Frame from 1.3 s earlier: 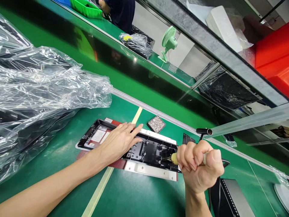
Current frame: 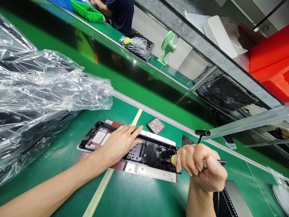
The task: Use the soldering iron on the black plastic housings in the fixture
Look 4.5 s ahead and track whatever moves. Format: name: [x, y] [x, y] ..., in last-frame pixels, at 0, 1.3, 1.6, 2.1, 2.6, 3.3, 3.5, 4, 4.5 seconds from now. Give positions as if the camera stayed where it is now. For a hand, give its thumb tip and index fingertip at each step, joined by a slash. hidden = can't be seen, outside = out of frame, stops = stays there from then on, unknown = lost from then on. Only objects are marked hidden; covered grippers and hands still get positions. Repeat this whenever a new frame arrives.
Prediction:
yellow-handled soldering iron: [177, 160] [183, 153] [181, 147] [178, 146] [181, 144] [186, 145] stops
left hand: [141, 140]/[142, 127] [142, 140]/[142, 127] [142, 140]/[142, 127] [142, 140]/[142, 127] [142, 141]/[142, 127] [141, 142]/[143, 128] [140, 140]/[139, 133] [138, 141]/[133, 143] [138, 141]/[133, 142]
right hand: [209, 158]/[203, 172] [222, 139]/[210, 156] [212, 135]/[204, 150] [208, 132]/[199, 148] [205, 128]/[196, 143] stops

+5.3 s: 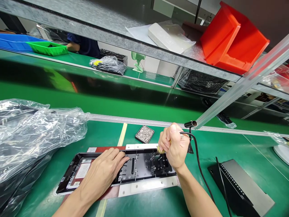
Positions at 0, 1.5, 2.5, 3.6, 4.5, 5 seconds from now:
left hand: [126, 158]/[122, 162] [126, 159]/[122, 161] [126, 158]/[123, 161] [126, 159]/[123, 160] [124, 156]/[124, 158] [162, 128]/[166, 122]

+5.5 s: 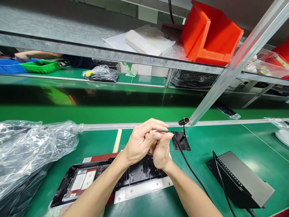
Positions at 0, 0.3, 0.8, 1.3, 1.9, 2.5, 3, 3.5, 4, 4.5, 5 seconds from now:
right hand: [168, 133]/[151, 149] [160, 135]/[150, 148] [158, 132]/[151, 146] [160, 130]/[151, 143] [157, 130]/[152, 144] [151, 129]/[153, 145] stops

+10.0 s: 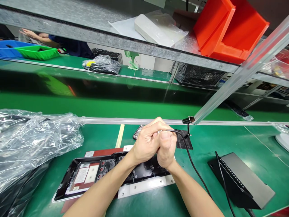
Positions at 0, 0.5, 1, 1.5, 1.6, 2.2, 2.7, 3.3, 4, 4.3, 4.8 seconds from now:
yellow-handled soldering iron: [159, 143] [159, 143] [159, 143] [159, 144] [159, 144] [159, 144] [159, 144] [159, 146] [148, 151] stops
left hand: [170, 133]/[176, 132] [170, 133]/[175, 133] [170, 134]/[175, 133] [170, 134]/[175, 134] [170, 133]/[174, 134] [171, 134]/[175, 135] [171, 134]/[174, 136] [172, 135]/[177, 136] [139, 131]/[144, 127] [124, 159]/[124, 165] [123, 165]/[123, 168]
right hand: [159, 132]/[159, 145] [159, 132]/[159, 146] [159, 132]/[161, 145] [160, 132]/[162, 145] [159, 132]/[162, 145] [160, 132]/[161, 146] [160, 132]/[162, 146] [164, 132]/[161, 145] [161, 126]/[157, 141] stops

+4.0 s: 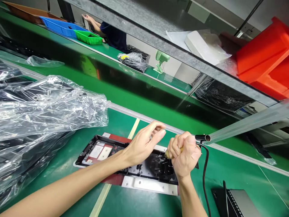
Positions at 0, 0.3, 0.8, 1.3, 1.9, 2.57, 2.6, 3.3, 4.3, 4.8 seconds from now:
left hand: [165, 132]/[167, 130] [138, 152]/[136, 157] [134, 157]/[132, 159] stops
right hand: [190, 135]/[180, 148] [192, 135]/[182, 149] [192, 135]/[183, 149] [192, 136]/[182, 150] [189, 136]/[180, 151] [189, 137]/[180, 152] stops

